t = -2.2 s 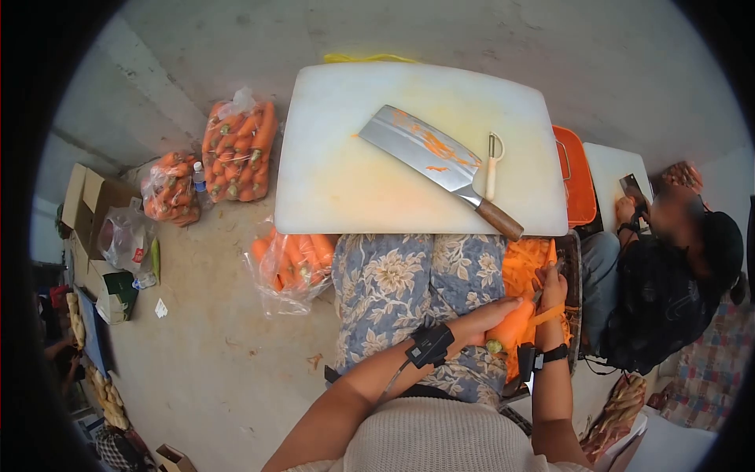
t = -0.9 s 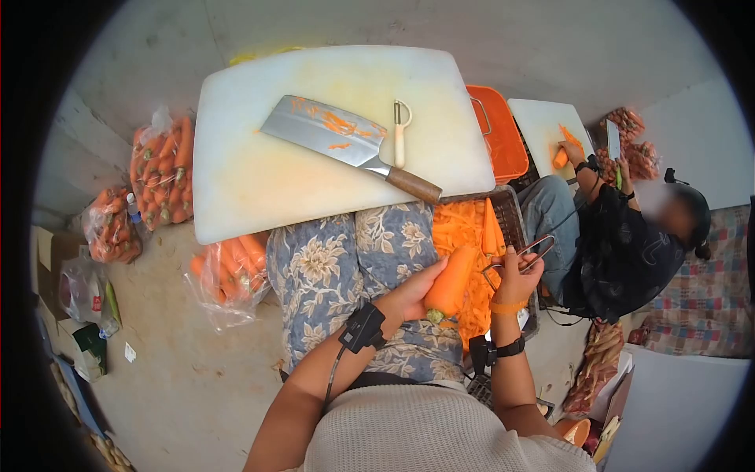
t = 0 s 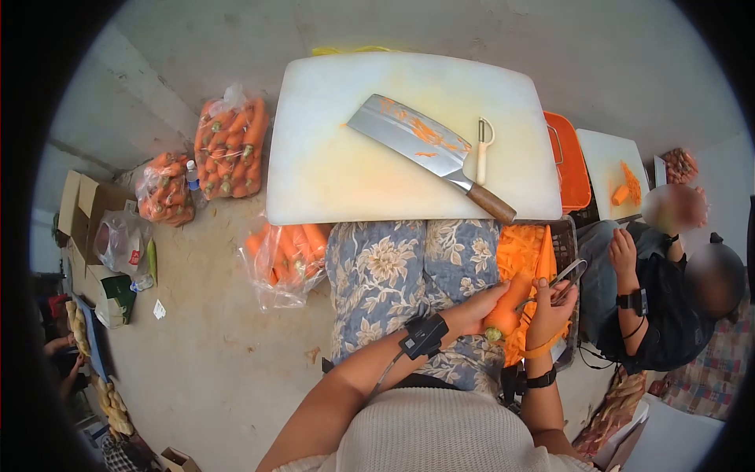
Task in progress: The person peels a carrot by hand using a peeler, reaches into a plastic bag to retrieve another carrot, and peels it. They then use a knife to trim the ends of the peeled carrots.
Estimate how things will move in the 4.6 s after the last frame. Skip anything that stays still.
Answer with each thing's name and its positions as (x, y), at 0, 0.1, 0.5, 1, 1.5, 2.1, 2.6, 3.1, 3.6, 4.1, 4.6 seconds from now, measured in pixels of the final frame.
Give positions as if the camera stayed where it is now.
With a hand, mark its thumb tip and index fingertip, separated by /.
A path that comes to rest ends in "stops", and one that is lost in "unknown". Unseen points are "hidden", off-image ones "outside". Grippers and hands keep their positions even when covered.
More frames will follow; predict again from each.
large carrot with green stem end: (507, 307) (508, 304) (506, 305) (508, 313) (509, 314) (509, 322) (505, 304) (501, 304) (502, 301) (503, 301) (502, 314)
metal loop-handled peeler: (554, 284) (544, 289) (530, 276) (535, 266) (536, 268) (545, 276) (555, 296) (527, 282) (526, 273) (527, 270) (534, 264)
left hand: (508, 282)/(523, 289) (510, 280)/(526, 289) (512, 277)/(526, 281) (511, 284)/(519, 289) (513, 287)/(520, 295) (516, 300)/(522, 306) (503, 283)/(520, 299) (510, 278)/(523, 288) (509, 274)/(523, 287) (507, 274)/(521, 286) (506, 286)/(516, 300)
right hand: (545, 280)/(557, 287) (531, 286)/(546, 290) (522, 276)/(529, 274) (525, 264)/(532, 270) (531, 260)/(531, 267) (545, 268)/(541, 272) (554, 290)/(555, 290) (517, 284)/(525, 278) (518, 276)/(523, 272) (519, 271)/(523, 277) (528, 260)/(530, 270)

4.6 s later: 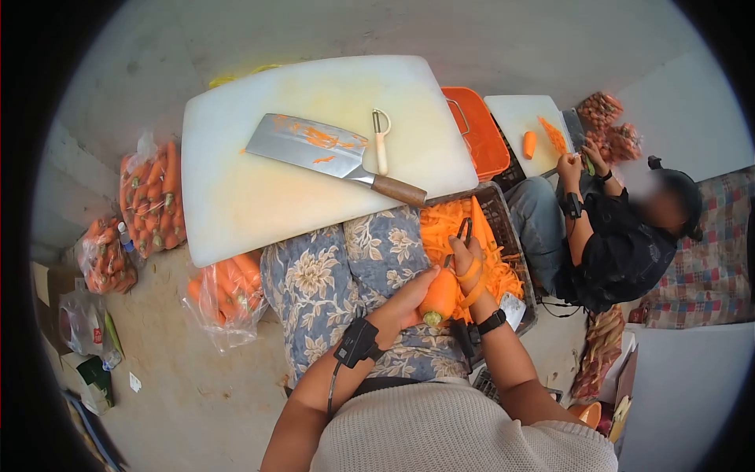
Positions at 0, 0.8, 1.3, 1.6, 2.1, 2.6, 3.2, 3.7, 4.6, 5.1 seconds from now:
metal loop-handled peeler: (460, 238) (456, 237) (456, 242) (458, 244) (482, 268) (458, 272) (457, 252) (458, 239) stops
right hand: (452, 236)/(458, 245) (451, 234)/(451, 245) (450, 238)/(449, 251) (451, 240)/(446, 253) (472, 269)/(472, 273) (447, 276)/(457, 273) (449, 253)/(450, 255) (452, 234)/(452, 243) (453, 233)/(446, 237) (453, 234)/(446, 239)

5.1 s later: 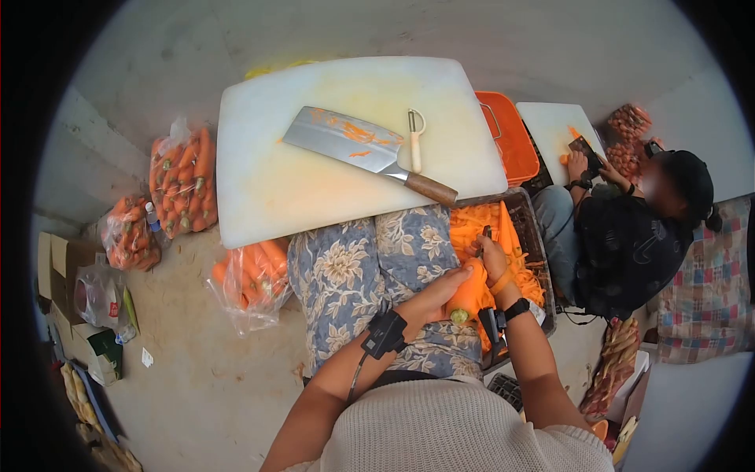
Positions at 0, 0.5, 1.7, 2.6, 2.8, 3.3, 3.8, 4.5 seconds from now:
metal loop-handled peeler: (485, 240) (510, 253) (483, 257) (482, 251) (483, 250) (486, 243) (485, 240) (491, 241)
right hand: (481, 236)/(474, 241) (503, 243)/(501, 251) (474, 259)/(479, 261) (477, 251)/(478, 256) (477, 250)/(477, 257) (478, 241)/(479, 251) (477, 237)/(478, 250) (484, 236)/(480, 246)

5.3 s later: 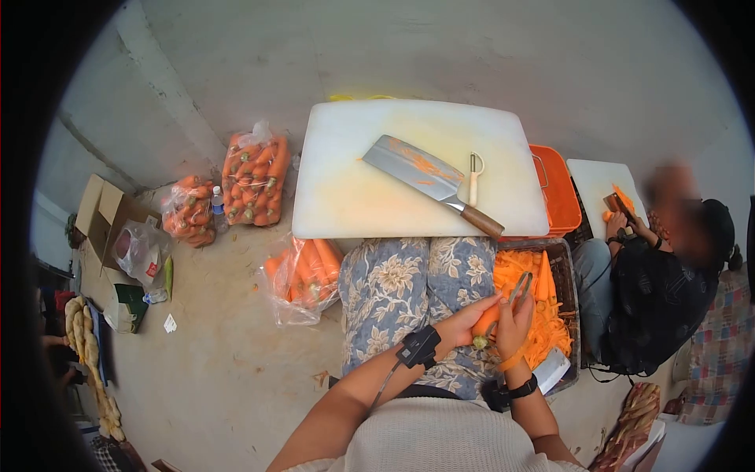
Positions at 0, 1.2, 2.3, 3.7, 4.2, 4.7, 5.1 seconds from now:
large carrot with green stem end: (487, 320) (496, 318) (498, 319) (493, 307) (499, 313) (500, 316) (499, 308)
metal loop-handled peeler: (517, 296) (520, 280) (543, 302) (518, 287) (529, 274) (538, 277) (545, 304)
right hand: (506, 299)/(514, 295) (516, 278)/(516, 282) (537, 295)/(536, 302) (510, 285)/(515, 285) (525, 267)/(526, 274) (536, 270)/(532, 277) (541, 299)/(544, 300)

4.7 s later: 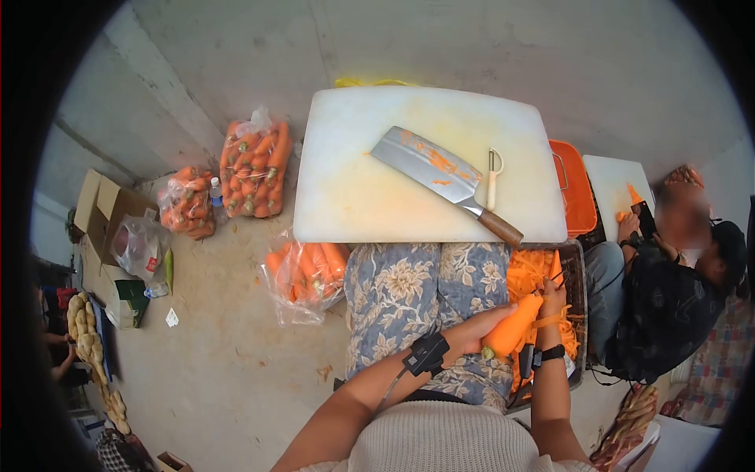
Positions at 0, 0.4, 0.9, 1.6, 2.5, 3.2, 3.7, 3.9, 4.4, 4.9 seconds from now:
metal loop-handled peeler: (551, 282) (557, 314) (534, 301) (543, 277) (551, 304) (534, 304) (532, 295) (532, 293) (532, 279) (534, 281)
right hand: (549, 275)/(545, 282) (555, 309)/(557, 310) (521, 306)/(533, 298) (538, 271)/(539, 278) (559, 290)/(560, 295) (521, 310)/(535, 302) (521, 300)/(532, 293) (522, 299)/(529, 292) (526, 276)/(527, 280) (533, 276)/(526, 282)

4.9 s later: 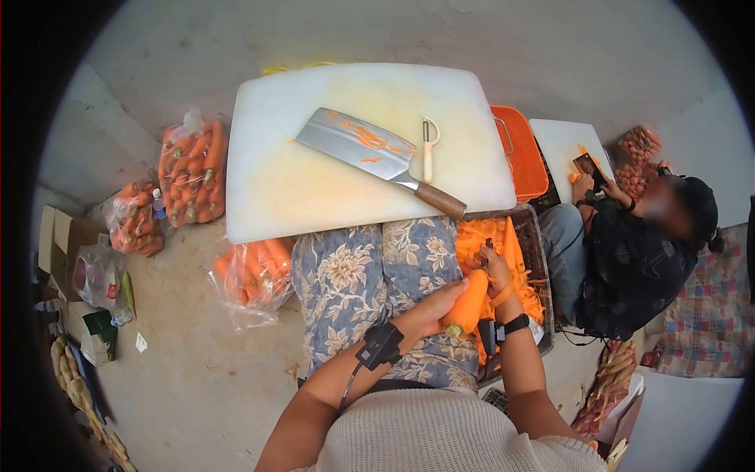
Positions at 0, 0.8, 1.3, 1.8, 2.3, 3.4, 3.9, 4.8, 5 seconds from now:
metal loop-handled peeler: (486, 251) (517, 287) (511, 311) (490, 280) (487, 265) (511, 246) (512, 290) (488, 249) (489, 248)
left hand: (466, 280)/(476, 286) (462, 278)/(478, 287) (452, 271)/(474, 282) (458, 276)/(474, 280) (457, 269)/(474, 274) (466, 280)/(477, 285) stops
right hand: (484, 246)/(477, 253) (508, 289)/(519, 276) (495, 317)/(514, 299) (474, 289)/(489, 273) (475, 270)/(488, 260) (504, 240)/(509, 245) (500, 293)/(509, 281) (481, 247)/(484, 251) (481, 244)/(484, 248)

